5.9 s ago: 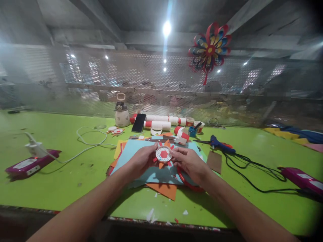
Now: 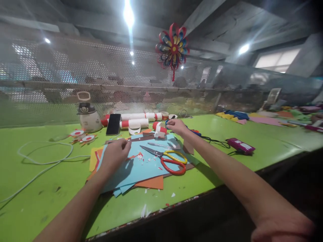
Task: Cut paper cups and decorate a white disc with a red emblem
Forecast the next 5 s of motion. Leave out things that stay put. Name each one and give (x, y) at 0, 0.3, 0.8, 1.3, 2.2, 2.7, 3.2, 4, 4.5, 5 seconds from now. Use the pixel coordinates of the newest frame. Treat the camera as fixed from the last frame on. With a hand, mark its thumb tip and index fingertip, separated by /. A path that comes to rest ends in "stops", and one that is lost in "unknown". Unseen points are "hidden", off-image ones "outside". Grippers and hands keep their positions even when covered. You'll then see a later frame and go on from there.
short cut red and white paper cup: (161, 132) (160, 132) (161, 131) (147, 141) (164, 134) stops
red and white paper cup: (158, 116) (158, 116) (158, 116) (158, 116) (158, 116) (155, 116) (154, 113) (138, 135) (138, 139) (111, 134)
left hand: (132, 142)/(127, 150) (134, 146)/(130, 154) (134, 145)/(132, 150) (146, 146)/(144, 139) (137, 144)/(135, 142) (144, 156)/(146, 154) (145, 159)/(149, 156) (137, 137)/(133, 130) (138, 138)/(140, 132) (108, 130)/(110, 129)
right hand: (166, 122)/(166, 120) (159, 128)/(159, 125) (162, 126)/(162, 122) (147, 135)/(147, 132) (167, 126)/(168, 124) (144, 114)/(146, 112) (152, 102)/(155, 100) (146, 138)/(147, 125) (144, 141)/(146, 127) (171, 164)/(167, 156)

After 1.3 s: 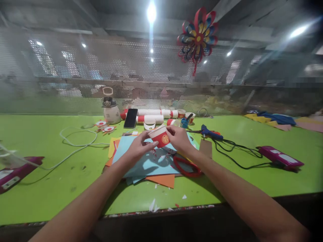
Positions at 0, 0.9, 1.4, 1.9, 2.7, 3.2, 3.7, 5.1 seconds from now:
red and yellow scissors: (178, 160) (178, 160) (178, 160) (178, 160) (178, 160) (178, 160) (176, 154) (167, 154)
short cut red and white paper cup: (160, 137) (179, 132) stops
red and white paper cup: (174, 114) (174, 114) (170, 113) (170, 110) (152, 131) (152, 134) (127, 127) (138, 127)
left hand: (159, 142)/(157, 134) (150, 139)/(149, 136) (156, 152)/(159, 150) (157, 154)/(161, 152) (151, 132)/(147, 124) (151, 133)/(154, 126) (125, 122)/(126, 122) (137, 133)/(137, 133)
right hand: (161, 131)/(161, 128) (183, 124)/(183, 121) (159, 111)/(161, 109) (169, 98)/(171, 97) (159, 134)/(162, 120) (157, 136)/(160, 122) (184, 164)/(180, 155) (162, 158)/(163, 161)

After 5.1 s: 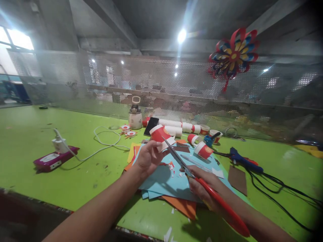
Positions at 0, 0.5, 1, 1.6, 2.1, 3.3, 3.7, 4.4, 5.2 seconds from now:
red and yellow scissors: (190, 174) (188, 173) (190, 172) (191, 171) (190, 168) (183, 163) stops
red and white paper cup: (161, 137) (163, 137) (166, 140) (167, 140) (165, 137) stops
left hand: (161, 144)/(162, 144) (168, 143)/(166, 129) (165, 143)/(171, 139) (170, 146)/(173, 135) (165, 138)/(168, 134) (165, 139)/(167, 137) stops
right hand: (187, 179)/(185, 183) (193, 173)/(181, 181) (200, 168)/(181, 178) (201, 167)/(196, 193) (196, 166)/(187, 184) (186, 162)/(179, 175) (187, 163)/(175, 170) stops

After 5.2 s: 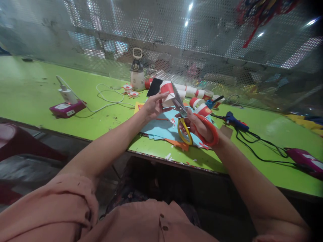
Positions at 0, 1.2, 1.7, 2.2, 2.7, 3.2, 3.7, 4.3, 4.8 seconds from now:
red and yellow scissors: (184, 114) (191, 111) (190, 113) (190, 115) (191, 115) (190, 118) (190, 119) (190, 120) (191, 122)
red and white paper cup: (168, 93) (168, 86) (171, 86) (171, 88) (171, 89) (172, 89) (172, 89) stops
left hand: (168, 93)/(170, 93) (171, 88)/(172, 78) (175, 89)/(176, 79) (175, 90)/(175, 80) (175, 92)/(176, 83) (174, 92)/(176, 82) (174, 94)/(175, 84) (174, 93)/(176, 85) (161, 87)/(168, 74)
right hand: (189, 109)/(177, 119) (194, 114)/(181, 115) (191, 119)/(179, 116) (192, 118)/(180, 117) (191, 118)/(180, 121) (191, 117)/(178, 121) (188, 119)/(177, 122) (187, 120)/(179, 121) (185, 126)/(184, 131)

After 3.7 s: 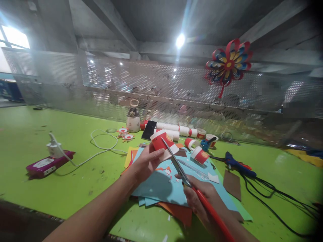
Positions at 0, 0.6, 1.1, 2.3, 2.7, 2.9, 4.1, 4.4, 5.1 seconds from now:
red and yellow scissors: (186, 181) (187, 182) (188, 185) (193, 171) (186, 178) (186, 177) (187, 170) (188, 169) (189, 166)
red and white paper cup: (163, 144) (163, 144) (161, 148) (151, 138) (160, 142) (162, 141) (158, 138) (160, 141) (166, 142)
left hand: (165, 150)/(166, 137) (165, 150)/(168, 139) (151, 146)/(159, 131) (151, 144)/(149, 132) (161, 149)/(157, 136) (162, 149)/(158, 136) (159, 146)/(155, 135) (161, 147)/(158, 136) (163, 151)/(160, 138)
right hand: (183, 185)/(173, 181) (182, 186)/(175, 180) (181, 195)/(182, 197) (185, 177)/(183, 167) (178, 181)/(177, 169) (178, 180)/(178, 173) (183, 177)/(187, 168) (182, 178)/(186, 166) (192, 175)/(187, 162)

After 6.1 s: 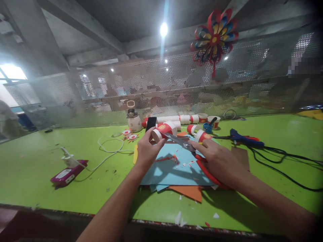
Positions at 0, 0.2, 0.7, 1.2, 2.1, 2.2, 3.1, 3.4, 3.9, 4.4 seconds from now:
red and yellow scissors: (192, 149) (192, 148) (192, 150) (192, 154) (191, 155) (191, 155) (190, 155) (191, 156) stops
left hand: (167, 138)/(158, 128) (167, 139)/(159, 129) (161, 137)/(158, 128) (162, 137)/(157, 128) (160, 135)/(155, 130) stops
right hand: (200, 153)/(189, 143) (202, 154)/(189, 143) (202, 156)/(190, 146) (195, 157)/(187, 148) (195, 157)/(185, 150) (193, 158)/(184, 150) (187, 157)/(180, 152) (189, 158)/(179, 156) (188, 159)/(181, 159) (187, 160)/(180, 153)

